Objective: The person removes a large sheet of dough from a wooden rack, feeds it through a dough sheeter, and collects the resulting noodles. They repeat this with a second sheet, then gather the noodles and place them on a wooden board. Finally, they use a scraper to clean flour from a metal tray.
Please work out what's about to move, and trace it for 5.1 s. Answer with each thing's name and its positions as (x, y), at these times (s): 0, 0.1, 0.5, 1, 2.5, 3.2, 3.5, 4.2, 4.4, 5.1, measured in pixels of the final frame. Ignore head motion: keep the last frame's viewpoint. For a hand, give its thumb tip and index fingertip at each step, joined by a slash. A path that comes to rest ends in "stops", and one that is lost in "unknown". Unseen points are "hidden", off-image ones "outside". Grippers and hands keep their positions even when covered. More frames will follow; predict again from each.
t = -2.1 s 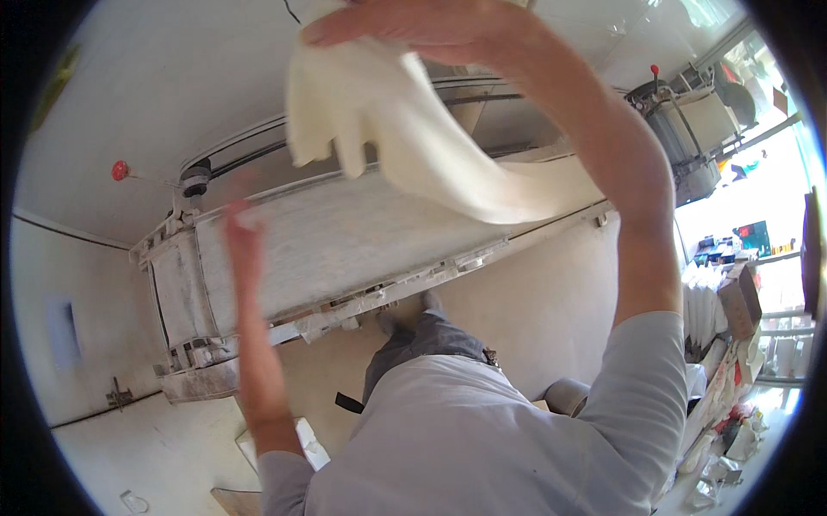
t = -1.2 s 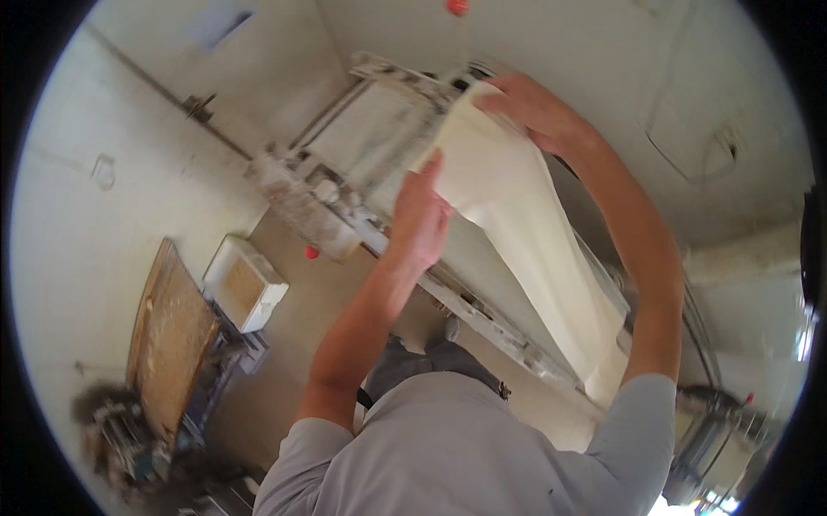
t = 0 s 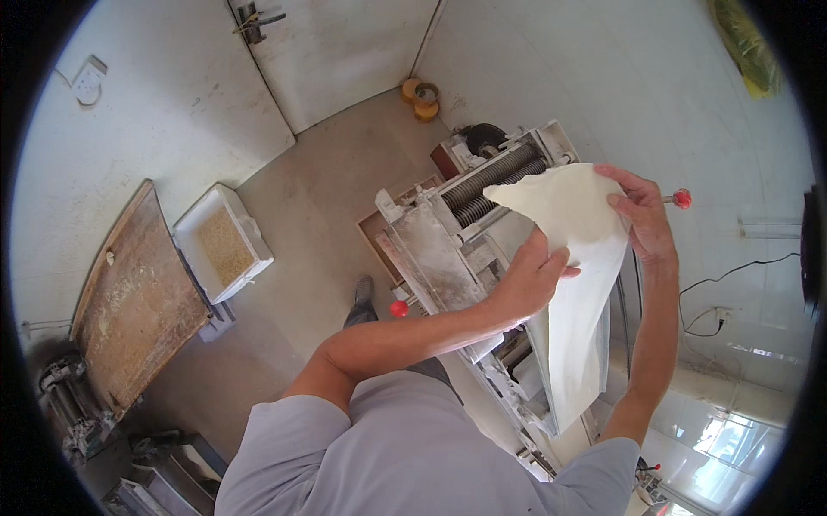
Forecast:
long dough sheet: (581, 258) (574, 255) (552, 268) (545, 270) hidden hidden hidden hidden hidden hidden
thin wooden stick: hidden hidden hidden hidden hidden hidden hidden (416, 345) (384, 342) (393, 249)
handful of noodle strands: hidden hidden hidden hidden (400, 226) hidden hidden (367, 216) (369, 233) (368, 242)
left hand: (564, 252)/(569, 218) (555, 250)/(559, 215) (518, 224)/(522, 212) (337, 266)/(335, 229) (352, 241)/(342, 214) (447, 193)/(448, 182) (425, 188)/(425, 182) (383, 198)/(379, 200) (377, 221)/(374, 223) (372, 227)/(372, 230)
right hand: (610, 201)/(596, 171) (601, 200)/(585, 170) (561, 197)/(548, 172) (570, 259)/(576, 246) (393, 282)/(397, 279) (398, 332)/(401, 329) (442, 332)/(442, 332) (390, 360)/(385, 362) (366, 368)/(362, 372) (401, 230)/(397, 234)

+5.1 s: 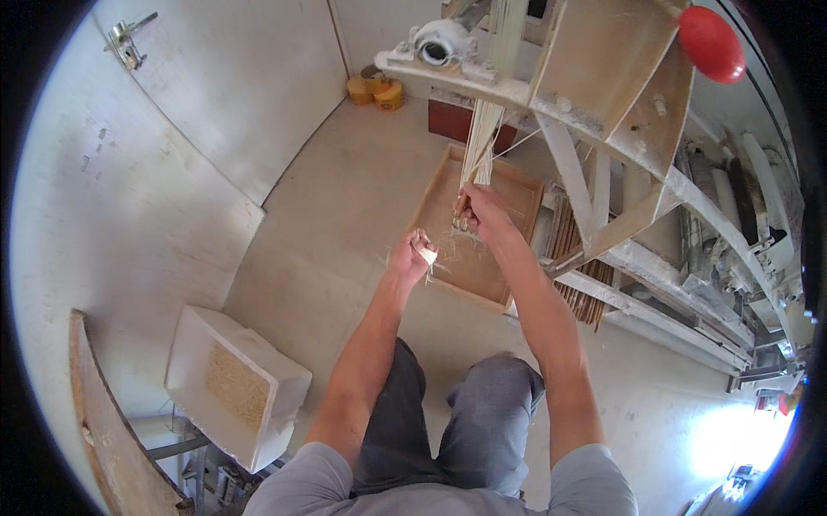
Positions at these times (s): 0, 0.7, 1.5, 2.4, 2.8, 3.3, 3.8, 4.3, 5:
thin wooden stick: (481, 157) (440, 176) (486, 188) (474, 194) stops
handful of noodle strands: (426, 254) (403, 264) (409, 267) (415, 268) (418, 240) (463, 180) (436, 261) (384, 255) (442, 255)
left hand: (417, 230)/(421, 233) (390, 236)/(394, 241) (397, 239)/(399, 242) (405, 241)/(407, 244) (379, 202)/(387, 206) (416, 159)/(424, 162) (394, 244)/(408, 244) (373, 241)/(386, 239) (372, 177)/(377, 198)
right hand: (464, 185)/(462, 196) (441, 202)/(438, 213) (483, 204)/(479, 217) (477, 136)/(488, 127) (410, 270)/(409, 250) (520, 198)/(518, 182) (458, 133)/(510, 107) (463, 130)/(463, 150) (470, 299)/(483, 310)

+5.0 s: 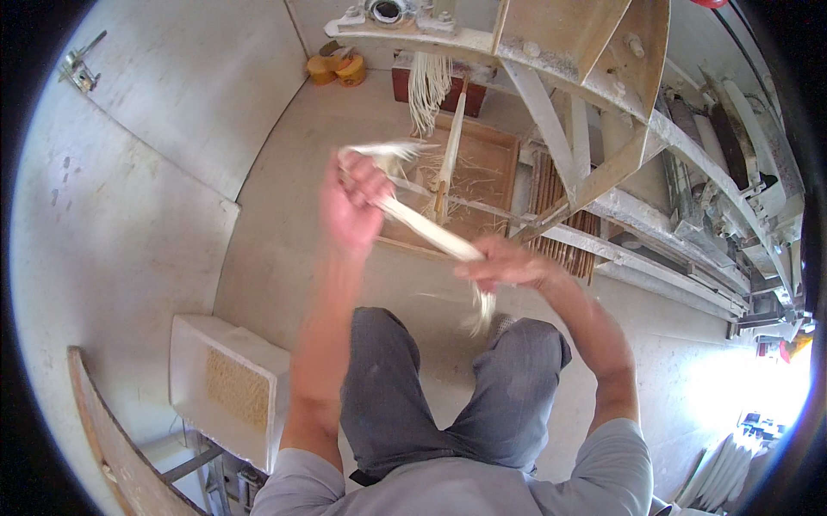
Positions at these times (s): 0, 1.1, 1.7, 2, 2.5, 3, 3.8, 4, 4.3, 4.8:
left hand: (338, 151)/(344, 171) (375, 235)/(382, 232) (366, 231)/(375, 230) (370, 229)/(380, 229) (376, 286)/(387, 295) (364, 451)/(373, 467) unknown
right hand: (455, 264)/(471, 274) (373, 101)/(386, 74) (412, 248)/(412, 241) (462, 206)/(462, 207) (460, 271)/(469, 272) (634, 508)/(631, 514) (746, 459)/(739, 462) unknown

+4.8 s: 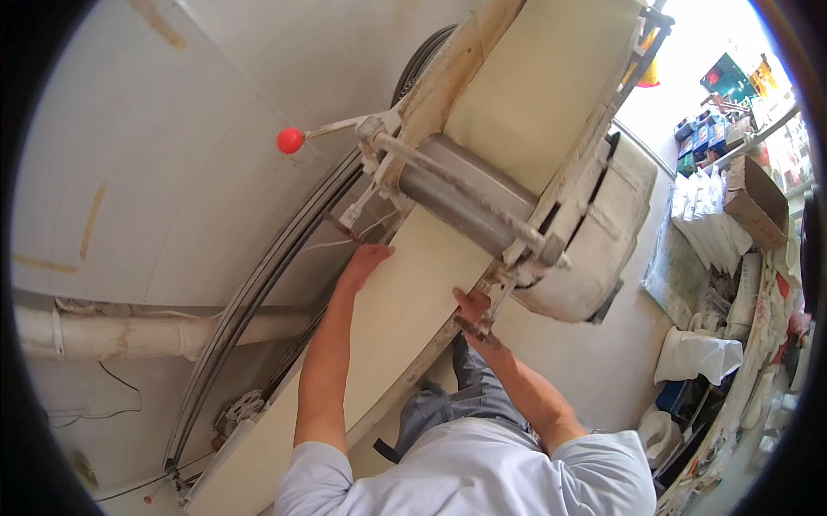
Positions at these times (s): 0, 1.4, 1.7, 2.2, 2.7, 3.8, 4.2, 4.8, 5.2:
long dough sheet: (394, 310) (404, 391) stops
left hand: (391, 249)/(392, 257) (338, 316)/(341, 318) (414, 352)/(435, 356) (377, 372)/(387, 366) (557, 276)/(559, 279) (606, 148)/(608, 150) (621, 107)/(622, 110) (659, 25)/(660, 27) outside
right hand: (453, 292)/(450, 292) (541, 376)/(538, 381) (591, 407)/(587, 410) (651, 344)/(646, 348) (650, 242)/(645, 243) (672, 9)/(667, 12) outside outside outside

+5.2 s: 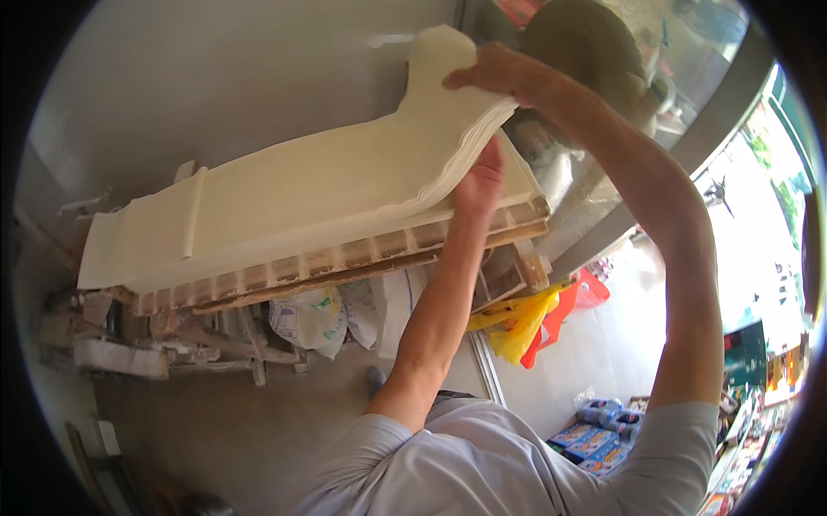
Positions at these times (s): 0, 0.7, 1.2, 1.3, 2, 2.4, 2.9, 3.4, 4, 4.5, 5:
folded stack of dough: (336, 181) (276, 188) (276, 188) (276, 188) (276, 188) (276, 188) hidden hidden hidden hidden hidden
small metal wrench: hidden hidden hidden hidden hidden hidden hidden hidden hidden (159, 383) (185, 441)
left hand: (459, 146)/(471, 133) (371, 305)/(363, 283) (210, 433)/(214, 435) (203, 440)/(209, 443) outside (140, 456)/(141, 457) (105, 354)/(111, 351) (106, 352)/(107, 354) (93, 335)/(97, 339) (106, 304)/(109, 299) (112, 307)/(112, 308)
right hand: (456, 89)/(471, 86) (498, 152)/(499, 136) (277, 391)/(279, 390) (232, 392)/(237, 393) (219, 401)/(223, 403) (211, 419)/(215, 423) (209, 448)/(212, 451) (192, 428)/(195, 427) (173, 394)/(176, 393) (159, 386)/(159, 385) (178, 425)/(185, 420)

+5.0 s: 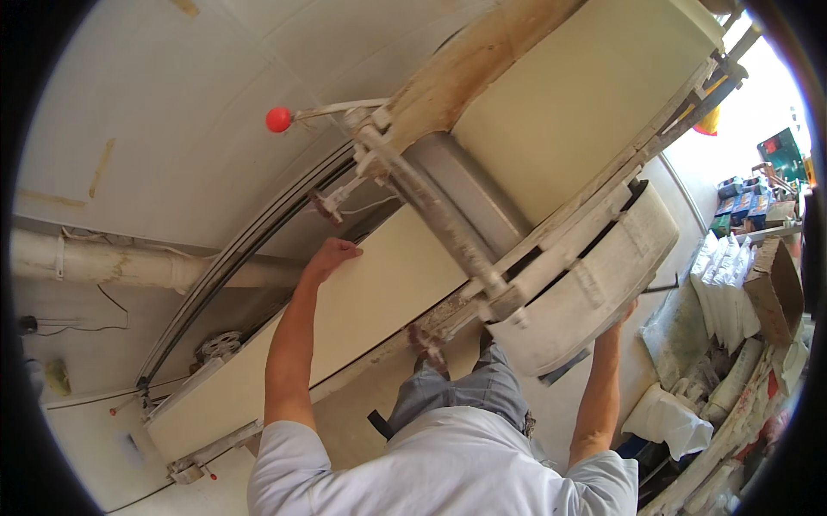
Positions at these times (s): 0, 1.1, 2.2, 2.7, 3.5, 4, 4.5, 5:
small metal wrench: (659, 288) (433, 352) (445, 345) (445, 341) (444, 342) (437, 346) (535, 390) (612, 235)
left hand: (360, 252)/(356, 258) (421, 358)/(429, 346) (465, 356)/(446, 325) (462, 354)/(445, 326) (461, 355)/(446, 329) (407, 357)/(405, 326) (365, 398)/(367, 404) (423, 430)/(424, 427)
right hand: (625, 293)/(618, 285) (436, 363)/(448, 369) (446, 369)/(441, 360) (448, 367)/(443, 367) (450, 367)/(445, 367) (431, 369)/(443, 370) (527, 393)/(538, 395) (610, 249)/(613, 247)

